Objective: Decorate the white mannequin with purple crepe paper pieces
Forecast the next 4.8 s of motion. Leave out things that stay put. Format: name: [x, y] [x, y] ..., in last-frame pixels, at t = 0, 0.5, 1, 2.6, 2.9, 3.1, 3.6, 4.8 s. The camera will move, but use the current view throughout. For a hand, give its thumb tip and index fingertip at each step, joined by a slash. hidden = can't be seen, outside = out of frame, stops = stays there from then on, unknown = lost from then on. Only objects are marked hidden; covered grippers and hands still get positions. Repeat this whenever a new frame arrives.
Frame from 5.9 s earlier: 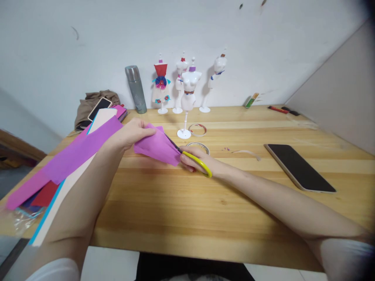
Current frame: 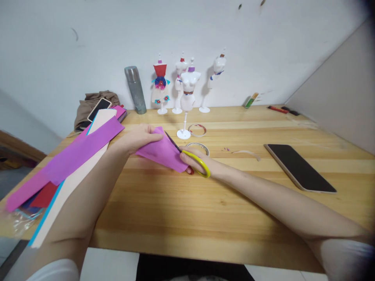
small purple crepe paper piece: hidden [161, 151] [160, 152] hidden [163, 154] [159, 151] [149, 130] [155, 133]
scissors with red and yellow handles: [187, 155] [185, 155] [185, 155] [186, 155] [186, 153] [189, 151] [181, 172] [178, 178]
right hand: [175, 158]/[183, 164] [172, 158]/[183, 161] [172, 160]/[183, 162] [175, 159]/[185, 163] [175, 152]/[180, 158] [180, 148]/[174, 150] [183, 176]/[172, 168] [180, 158]/[176, 158]

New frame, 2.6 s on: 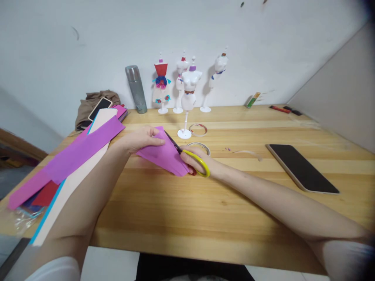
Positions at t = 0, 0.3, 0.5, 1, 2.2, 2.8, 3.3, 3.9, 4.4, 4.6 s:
small purple crepe paper piece: hidden [163, 153] [159, 150] [149, 129] [156, 132] [157, 133] [157, 133] [162, 133] stops
scissors with red and yellow handles: [186, 155] [186, 153] [189, 150] [181, 172] [178, 177] stops
right hand: [175, 158]/[185, 163] [175, 151]/[180, 158] [180, 148]/[174, 149] [183, 176]/[173, 167] [180, 158]/[176, 158] [195, 140]/[197, 143] [205, 136]/[223, 143] [175, 121]/[178, 121] [175, 120]/[180, 123] [178, 121]/[180, 124]

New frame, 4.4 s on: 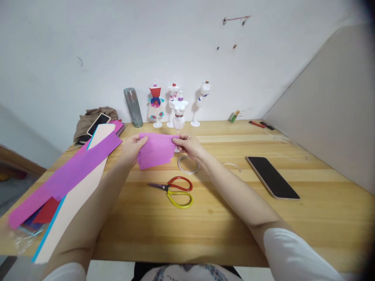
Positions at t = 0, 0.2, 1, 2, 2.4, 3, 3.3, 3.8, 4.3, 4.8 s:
left hand: [151, 138]/[151, 139] [151, 140]/[151, 141] [151, 141]/[147, 146] [152, 137]/[148, 140] stops
right hand: [169, 140]/[173, 141] [172, 140]/[173, 141] [173, 139]/[176, 139] [174, 136]/[178, 137] [175, 136]/[179, 136] [175, 135]/[179, 137] [174, 137]/[178, 137] [174, 138]/[178, 138] [174, 138]/[176, 136] [175, 139]/[176, 135]

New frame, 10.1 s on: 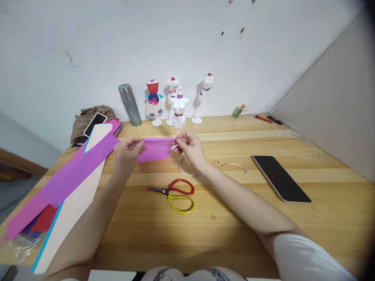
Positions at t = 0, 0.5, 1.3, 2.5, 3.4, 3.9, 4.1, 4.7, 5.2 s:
right hand: [174, 139]/[178, 140] [174, 140]/[177, 139] [176, 140]/[178, 139] [178, 138]/[175, 136] [177, 138]/[178, 136] [178, 138]/[176, 134] [177, 138]/[175, 135] [176, 141]/[173, 136] [171, 148]/[173, 133]

